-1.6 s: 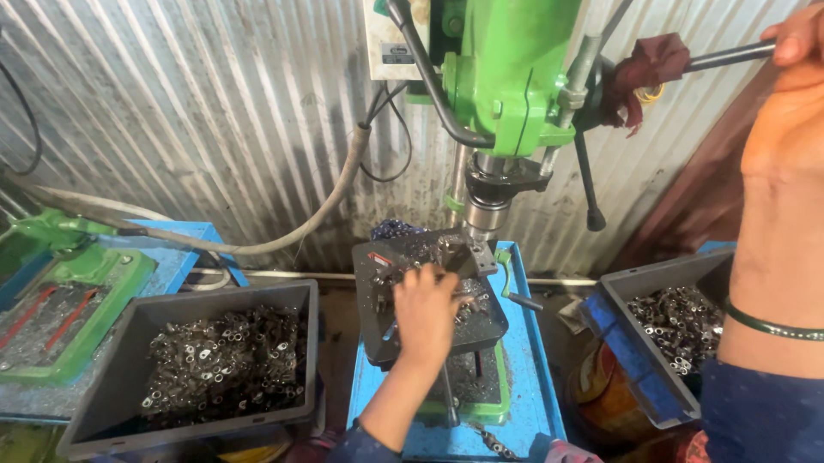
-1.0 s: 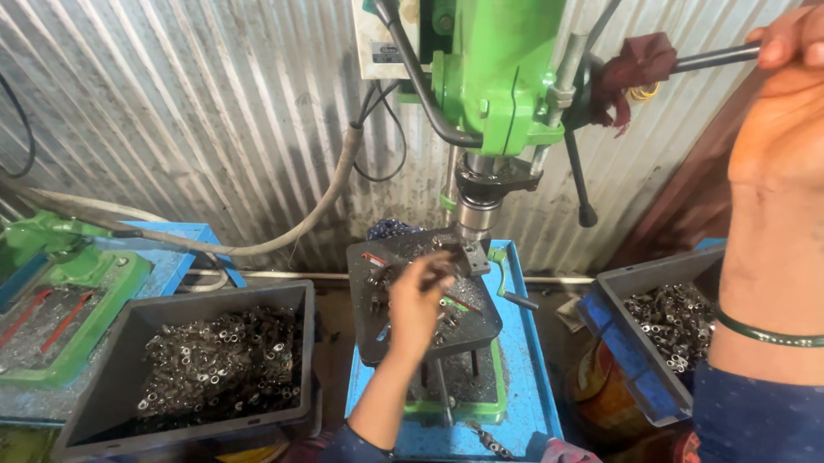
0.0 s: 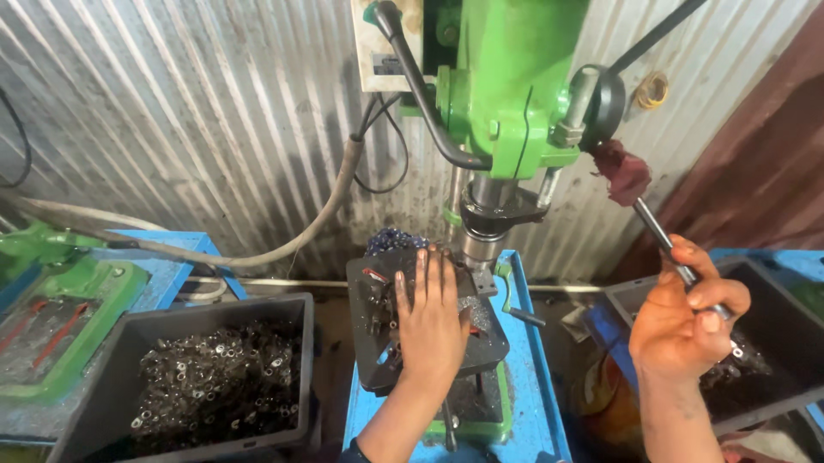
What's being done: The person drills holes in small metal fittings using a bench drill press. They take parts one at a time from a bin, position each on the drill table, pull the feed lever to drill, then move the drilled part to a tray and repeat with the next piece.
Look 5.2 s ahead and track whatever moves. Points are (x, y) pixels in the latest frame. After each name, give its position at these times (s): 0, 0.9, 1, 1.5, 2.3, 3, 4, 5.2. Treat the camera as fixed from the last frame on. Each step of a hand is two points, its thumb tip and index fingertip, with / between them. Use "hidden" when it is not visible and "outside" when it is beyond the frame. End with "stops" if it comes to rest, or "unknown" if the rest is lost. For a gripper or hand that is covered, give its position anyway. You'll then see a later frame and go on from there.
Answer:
drill press feed lever with maroon rag: (642, 210) (711, 53) (710, 48) (708, 50) (712, 58) (635, 215) (710, 90) (699, 106)
small metal fitting: (462, 266) (458, 265) (456, 264) (446, 272) (460, 267) (459, 269) hidden hidden
left hand: (466, 315)/(442, 254) (447, 252)/(443, 261) (442, 257)/(438, 269) (436, 293)/(436, 277) (450, 300)/(443, 261) (464, 331)/(442, 266) (412, 281)/(406, 269) (464, 290)/(448, 259)
right hand: (708, 311)/(693, 303) outside/(820, 42) outside/(821, 28) outside outside/(804, 87) (714, 319)/(679, 325) (801, 82)/(780, 105) (808, 154)/(806, 150)

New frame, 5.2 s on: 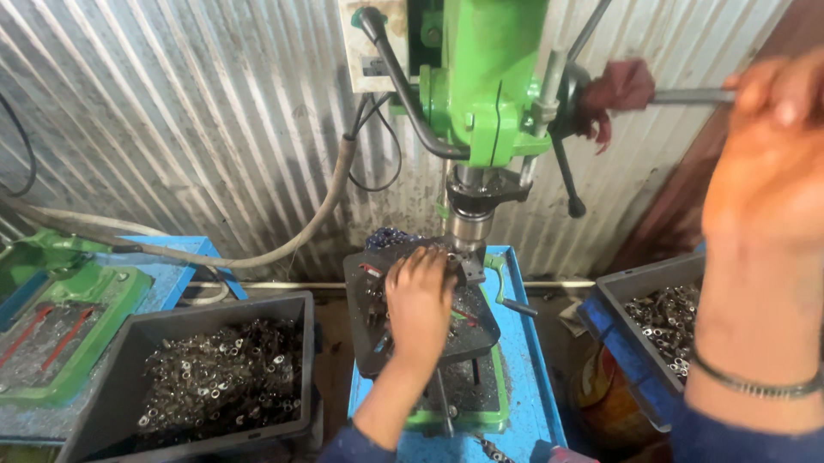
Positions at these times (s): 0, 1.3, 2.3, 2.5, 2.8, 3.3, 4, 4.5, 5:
drill press feed lever with maroon rag: (661, 96) (668, 50) (665, 51) (656, 126) (620, 195) (621, 190) (667, 63) stops
small metal fitting: hidden hidden hidden hidden hidden hidden hidden (376, 284) (422, 265)
left hand: (456, 280)/(440, 251) (437, 250)/(435, 257) (441, 278)/(438, 260) (457, 293)/(438, 254) (457, 305)/(436, 252) (427, 294)/(435, 257) (329, 284)/(316, 265) (382, 293)/(380, 276) (430, 275)/(422, 258)
right hand: (756, 137)/(757, 134) (762, 28)/(757, 32) (774, 31)/(736, 60) (779, 188)/(729, 202) (706, 290)/(672, 297) (711, 279)/(679, 280) (642, 61)/(628, 86) (723, 41)/(698, 70) (744, 54)/(715, 83)

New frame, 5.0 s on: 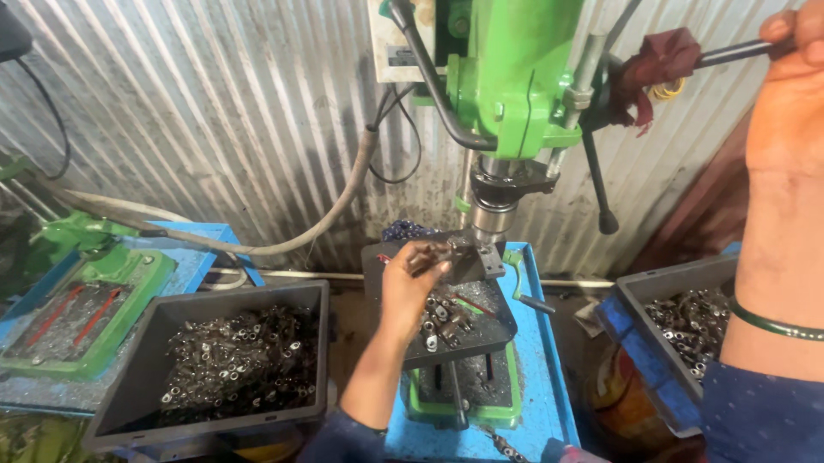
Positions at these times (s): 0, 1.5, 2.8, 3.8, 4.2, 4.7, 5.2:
drill press feed lever with maroon rag: (707, 58) (643, 197) (706, 53) (642, 193) (701, 69) stops
small metal fitting: (439, 256) (468, 252) (465, 253) (467, 253) (456, 252) hidden hidden
small metal fitting: hidden hidden hidden hidden hidden (427, 302) (431, 268)
left hand: (447, 266)/(439, 249) (481, 300)/(443, 249) (459, 269)/(456, 251) (457, 302)/(451, 249) (440, 265)/(431, 249) (431, 304)/(423, 293) (438, 276)/(431, 268)
right hand: (791, 45)/(756, 76) (724, 294)/(691, 290) (809, 28)/(765, 55) (723, 291)/(691, 283) outside/(810, 95) outside/(791, 85) outside/(788, 94)

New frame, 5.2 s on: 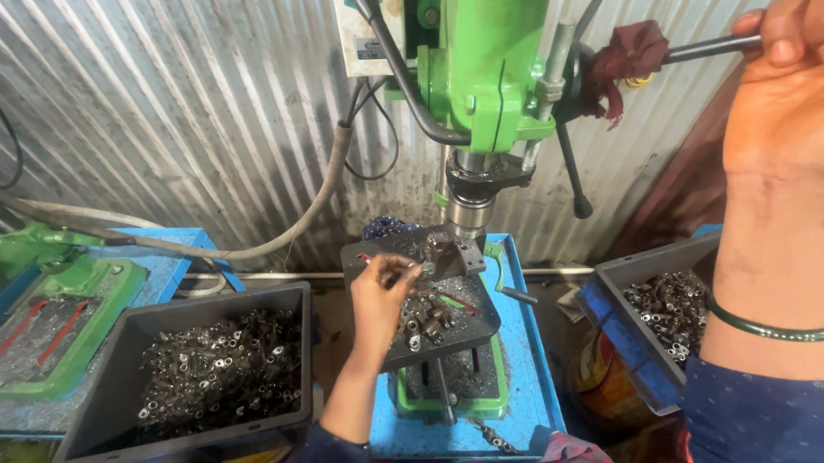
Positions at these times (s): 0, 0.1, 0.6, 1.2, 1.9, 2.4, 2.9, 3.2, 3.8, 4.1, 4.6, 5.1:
drill press feed lever with maroon rag: (675, 54) (673, 54) (672, 58) (621, 185) (675, 58) (670, 63) (669, 61) (672, 60) (619, 181) (614, 189) (645, 144) (674, 53)
small metal fitting: (412, 265) (430, 257) (448, 248) (451, 244) (451, 242) (442, 253) (437, 249) (444, 250) (447, 248) (447, 249) (447, 248) hidden
left hand: (420, 272)/(412, 265) (430, 263)/(425, 254) (448, 267)/(438, 245) (466, 301)/(435, 241) (439, 239)/(432, 247) (432, 266)/(426, 256) (426, 261)/(424, 247) (434, 264)/(431, 251) (452, 290)/(437, 247) (448, 288)/(437, 246) (438, 266)/(432, 251) (347, 286)/(329, 274)
right hand: (802, 46)/(756, 78) (803, 45)/(757, 77) (799, 62)/(754, 96) (698, 277)/(668, 293) (807, 46)/(757, 87) (805, 42)/(757, 86) (803, 42)/(755, 87) (797, 42)/(748, 88) (711, 270)/(675, 290) (695, 284)/(664, 302) (815, 210)/(739, 235) outside/(761, 74)

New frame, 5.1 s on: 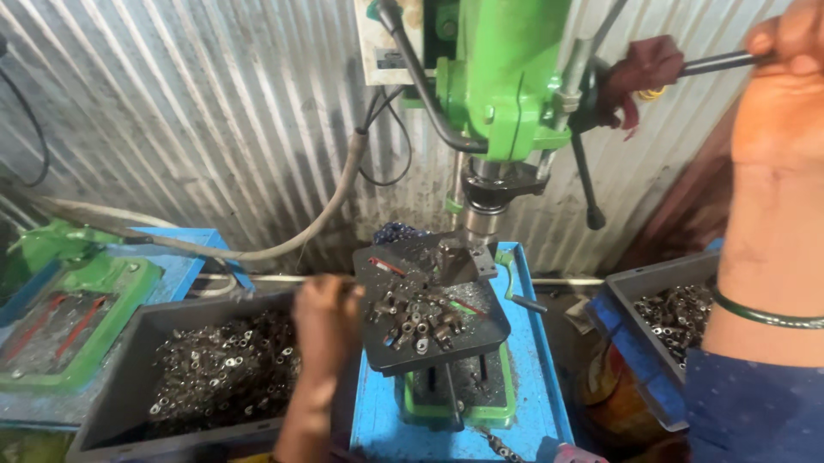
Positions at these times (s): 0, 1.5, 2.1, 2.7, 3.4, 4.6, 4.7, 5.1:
drill press feed lever with maroon rag: (689, 68) (632, 192) (627, 194) (686, 63) (685, 72) (670, 140) (687, 85) (696, 42)
small metal fitting: hidden (459, 254) (418, 261) (442, 259) (460, 256) (459, 257) (460, 256) hidden
left hand: (359, 289)/(341, 277) (480, 302)/(444, 243) (425, 264)/(415, 253) (439, 261)/(434, 260) (455, 274)/(448, 253) (448, 282)/(445, 253) (449, 272)/(443, 257) (339, 273)/(315, 251)
right hand: outside/(776, 90) (737, 280)/(692, 288) (705, 290)/(672, 296) (819, 45)/(776, 76) (814, 84)/(763, 107) (815, 217)/(760, 209) outside/(781, 120) (799, 19)/(756, 47)

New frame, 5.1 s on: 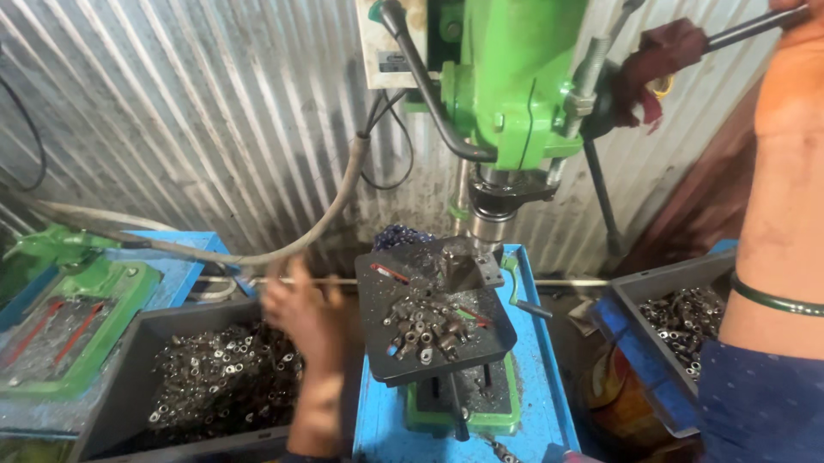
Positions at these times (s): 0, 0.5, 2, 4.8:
drill press feed lever with maroon rag: (712, 42) (709, 49) (662, 183) hidden
small metal fitting: hidden (432, 287) (465, 257) (465, 262)
left hand: (341, 279)/(316, 257) (432, 304)/(434, 281) (469, 302)/(450, 252) (470, 304)/(453, 261)
right hand: (823, 19)/(776, 47) (822, 33)/(777, 62) (778, 275)/(730, 284) unknown

